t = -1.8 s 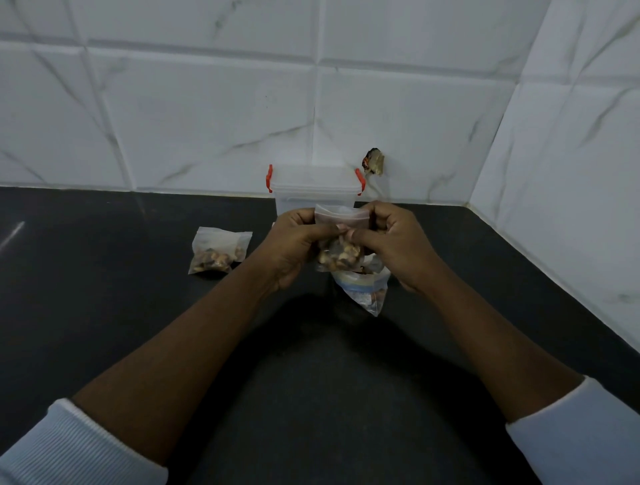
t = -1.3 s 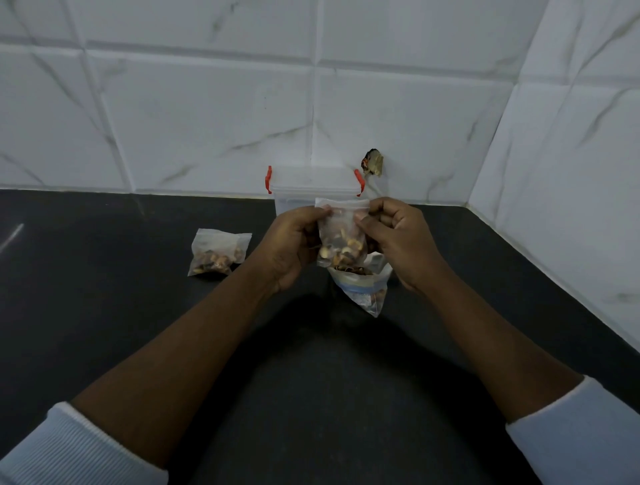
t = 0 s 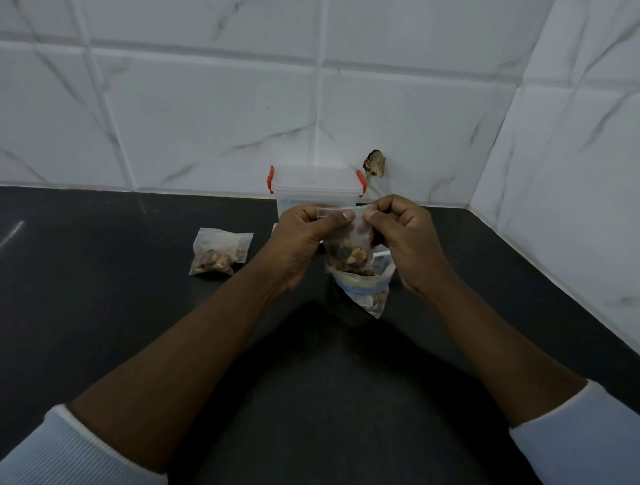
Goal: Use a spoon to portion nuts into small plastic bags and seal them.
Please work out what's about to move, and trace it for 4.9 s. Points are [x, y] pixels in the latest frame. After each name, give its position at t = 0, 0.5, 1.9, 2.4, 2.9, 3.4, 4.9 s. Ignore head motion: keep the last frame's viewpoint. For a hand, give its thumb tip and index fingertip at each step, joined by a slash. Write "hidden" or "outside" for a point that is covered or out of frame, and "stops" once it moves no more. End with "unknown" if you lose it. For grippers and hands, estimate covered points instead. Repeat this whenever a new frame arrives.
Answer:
small zip bag of nuts: [348, 241] [347, 244] [350, 248] [356, 238] [350, 244] [346, 239] [224, 247]
left hand: [348, 218]/[352, 220] [345, 222]/[346, 228] [345, 224]/[350, 228] [336, 212]/[339, 224] [347, 224]/[350, 226] [335, 216]/[336, 221] [221, 227]/[237, 212]
right hand: [369, 212]/[365, 218] [363, 217]/[360, 228] [358, 217]/[357, 226] [367, 211]/[364, 220] [359, 220]/[359, 229] [364, 218]/[365, 224] [352, 237]/[342, 233]

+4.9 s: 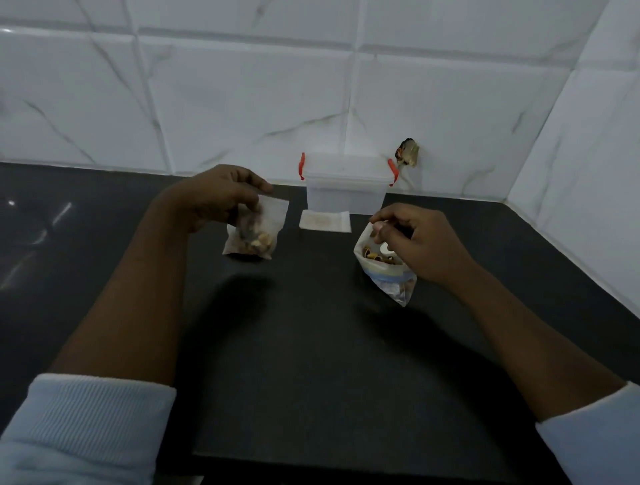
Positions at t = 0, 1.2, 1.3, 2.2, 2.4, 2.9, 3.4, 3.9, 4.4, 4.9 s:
small clear zip bag: [325, 221] [325, 221] [325, 221] [337, 223] [338, 191] [373, 213] [380, 204] [369, 236] stops
left hand: [254, 209]/[269, 196] [321, 233]/[328, 216] [321, 234]/[331, 211] [324, 227]/[332, 206] [326, 204]/[335, 193] [351, 199]/[364, 200] [336, 197]/[335, 187] [372, 210]/[366, 205] [363, 218]/[364, 211] [364, 216]/[367, 212]
right hand: [382, 224]/[372, 220] [383, 227]/[373, 225] [380, 227]/[371, 225] [378, 229]/[370, 229] [383, 224]/[374, 212] [392, 212]/[388, 208] [400, 211]/[398, 207] [374, 224]/[369, 212] [376, 225]/[371, 214] [386, 220]/[379, 212]

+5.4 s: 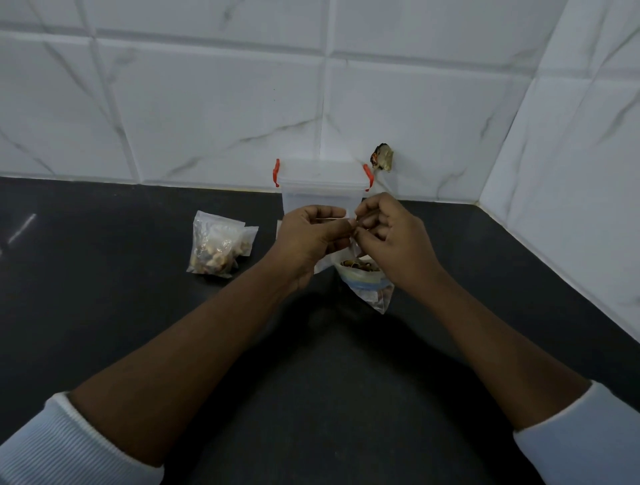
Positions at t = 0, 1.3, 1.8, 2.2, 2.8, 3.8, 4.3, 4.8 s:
small clear zip bag: [338, 251] [360, 243] [357, 245] [347, 237] [348, 235] [339, 223] [346, 220] [339, 221]
left hand: [349, 225]/[342, 219] [354, 231]/[343, 203] [356, 226]/[347, 203] [364, 255]/[356, 208] [371, 258]/[353, 208] [321, 210]/[313, 198] [322, 209]/[322, 204] [354, 228]/[347, 211]
right hand: [358, 231]/[359, 217] [366, 225]/[357, 225] [364, 232]/[352, 227] [364, 229]/[354, 225] [361, 229]/[352, 217] [359, 226]/[360, 209] [372, 220]/[363, 209] [367, 225]/[359, 223]

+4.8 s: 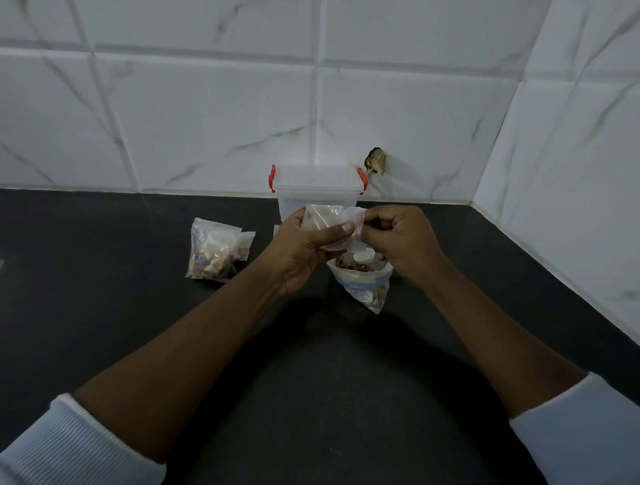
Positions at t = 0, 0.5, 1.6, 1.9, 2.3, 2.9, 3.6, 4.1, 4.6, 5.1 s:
small clear zip bag: [333, 224] [343, 217] [342, 215] [333, 225] [338, 219] [322, 222] [319, 230] [323, 233] [326, 236] [328, 240]
white plastic spoon: [366, 256] [366, 256] [366, 256] [366, 256] [366, 256] [366, 256] [363, 255] [380, 252] [376, 249] [343, 227]
left hand: [347, 231]/[341, 214] [335, 211]/[336, 212] [314, 215]/[321, 213] [309, 208]/[316, 208] [311, 195]/[306, 195] [342, 231]/[327, 210] [334, 242]/[324, 224] [337, 244]/[328, 223] [342, 249]/[332, 226] [345, 251]/[335, 228]
right hand: [360, 228]/[352, 226] [364, 221]/[356, 211] [362, 218]/[362, 210] [351, 228]/[351, 219] [360, 224]/[360, 214] [381, 220]/[371, 213] [387, 256]/[374, 253] [399, 245]/[388, 247] [396, 240]/[387, 247] [370, 229]/[359, 222]

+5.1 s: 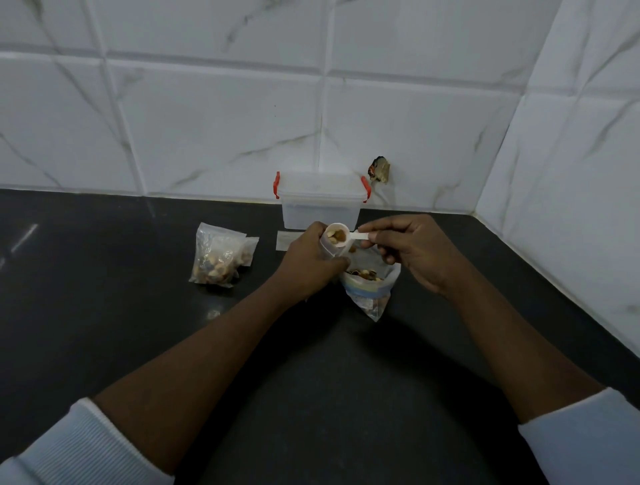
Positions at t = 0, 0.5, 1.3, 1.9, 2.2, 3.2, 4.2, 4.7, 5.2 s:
white plastic spoon: [348, 235] [365, 239] [372, 263] [347, 237] [361, 226] [379, 268] [374, 258] [347, 242] [363, 251]
right hand: [374, 238]/[363, 231] [386, 234]/[378, 232] [386, 251]/[381, 260] [372, 237]/[362, 234] [380, 233]/[374, 229] [402, 262]/[388, 262] [392, 249]/[384, 256] [373, 244]/[362, 238] [377, 254]/[365, 249]

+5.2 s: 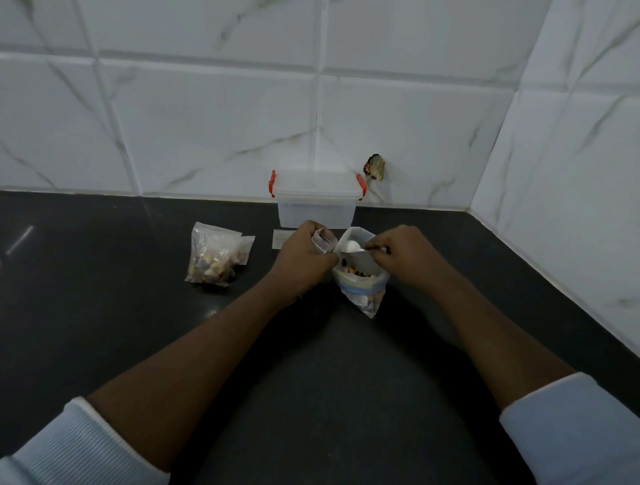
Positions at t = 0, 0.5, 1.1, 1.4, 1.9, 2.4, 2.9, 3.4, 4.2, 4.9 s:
white plastic spoon: [358, 248] [356, 247] [361, 258] [362, 258] [363, 256] [344, 239] [364, 250] [372, 256] [368, 250] [349, 247]
right hand: [372, 251]/[361, 247] [373, 247]/[361, 246] [379, 254]/[367, 256] [380, 249]/[367, 252] [382, 250]/[373, 254] [370, 239]/[359, 235] [386, 248]/[377, 248] [386, 249]/[377, 252] [388, 245]/[378, 249] [373, 248]/[361, 239]

